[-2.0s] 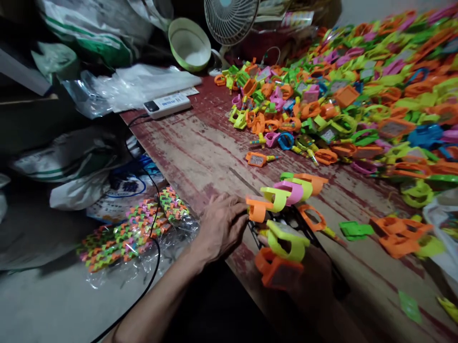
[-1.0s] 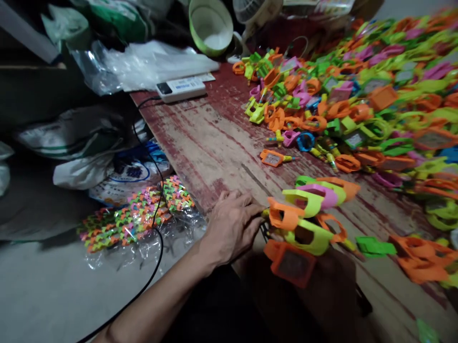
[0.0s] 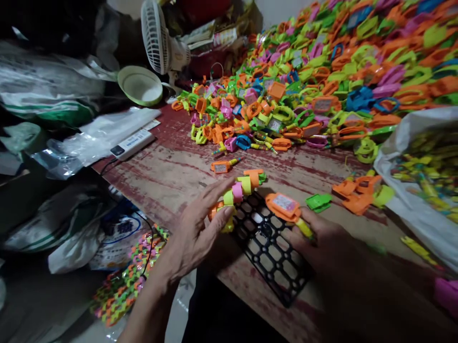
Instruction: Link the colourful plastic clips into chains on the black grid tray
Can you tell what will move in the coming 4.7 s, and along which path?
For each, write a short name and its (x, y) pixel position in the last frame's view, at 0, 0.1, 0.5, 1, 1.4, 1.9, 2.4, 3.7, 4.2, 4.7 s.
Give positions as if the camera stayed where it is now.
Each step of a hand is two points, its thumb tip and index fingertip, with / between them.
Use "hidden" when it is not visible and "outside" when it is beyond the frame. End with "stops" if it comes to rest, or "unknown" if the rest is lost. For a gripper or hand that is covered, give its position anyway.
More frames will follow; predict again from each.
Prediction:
orange clip with pen tip: hidden hidden (271, 203) (264, 218) (253, 212) (255, 217) (245, 210) (241, 208) stops
orange clip with pen tip: (278, 201) (278, 201) (278, 201) (278, 201) (278, 201) (278, 201) (278, 201) (253, 205) (251, 201) (251, 201)
orange clip with pen tip: (347, 189) (347, 189) (347, 189) (347, 189) (347, 189) (347, 189) (347, 189) (347, 189) (344, 177) (340, 163)
left hand: (234, 208)/(238, 178) (235, 207)/(237, 179) (234, 209)/(237, 180) (234, 208)/(238, 181) (235, 211)/(238, 181) (233, 213)/(237, 182) (256, 201)/(247, 172) unknown

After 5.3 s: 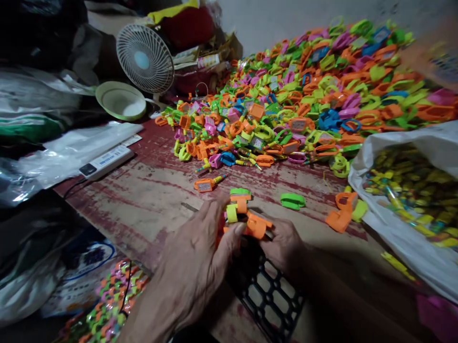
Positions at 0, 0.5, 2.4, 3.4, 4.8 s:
orange clip with pen tip: (258, 226) (246, 225) (241, 222) stops
yellow-green clip with pen tip: (340, 166) (340, 166) hidden (268, 204) (256, 210)
left hand: (236, 221)/(230, 198) (227, 209)/(225, 181) (247, 221)/(242, 199) (248, 226)/(241, 194) (249, 230)/(246, 199)
right hand: (250, 232)/(241, 227) (244, 229)/(229, 225) (323, 163)/(313, 167) (257, 214)/(252, 209) (266, 157)/(263, 156)

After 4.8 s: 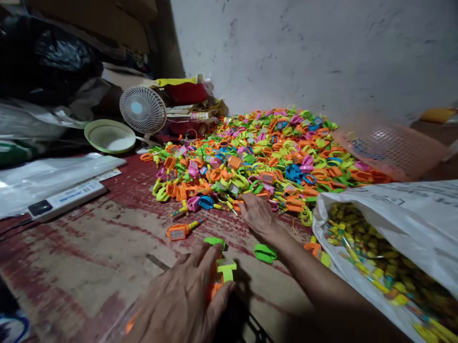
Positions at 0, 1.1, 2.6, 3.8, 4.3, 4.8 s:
yellow-green clip with pen tip: hidden (252, 268) outside outside stops
orange clip with pen tip: (313, 249) (313, 249) (313, 249) (310, 252) (291, 237) (265, 265)
yellow-green plastic clip: (326, 260) (326, 260) (326, 260) (326, 260) (276, 237) (275, 233)
left hand: (219, 295)/(218, 255) (238, 283)/(221, 229) outside/(202, 322) unknown
right hand: (242, 204)/(240, 202) (261, 293)/(256, 285) outside (313, 239)/(306, 246) (303, 251)/(300, 251) unknown

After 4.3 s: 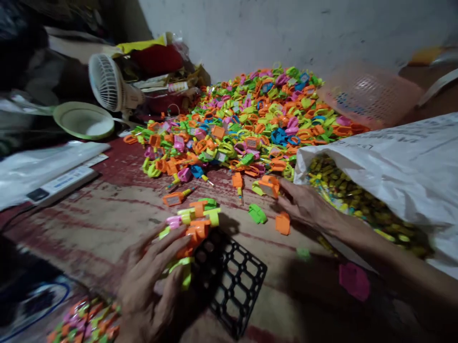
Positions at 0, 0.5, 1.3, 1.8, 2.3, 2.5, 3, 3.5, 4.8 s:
orange clip with pen tip: (270, 186) (246, 208) (197, 255) hidden hidden hidden hidden hidden hidden
orange clip with pen tip: (238, 181) (238, 181) (238, 181) (238, 181) (234, 180) (253, 197) (224, 241) (215, 251) hidden
left hand: (178, 262)/(188, 237) (178, 265)/(191, 242) (195, 258)/(191, 233) (194, 247)/(202, 218) (193, 241)/(202, 213) (193, 240)/(203, 213) (193, 242)/(202, 214) (197, 244)/(203, 215) (209, 234)/(208, 197)

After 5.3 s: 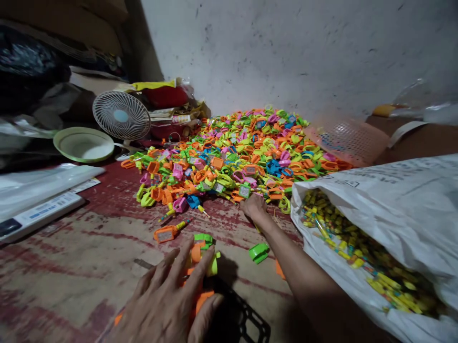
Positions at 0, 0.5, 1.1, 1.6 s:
green clip with pen tip: (245, 191) (252, 264) (251, 256) (249, 258)
green plastic clip: (259, 252) (261, 250) (267, 244) (267, 244)
orange plastic clip: (280, 270) (284, 260) stops
right hand: (242, 201)/(247, 201) (266, 289)/(271, 287) (258, 277)/(252, 269) (245, 282)/(242, 279)

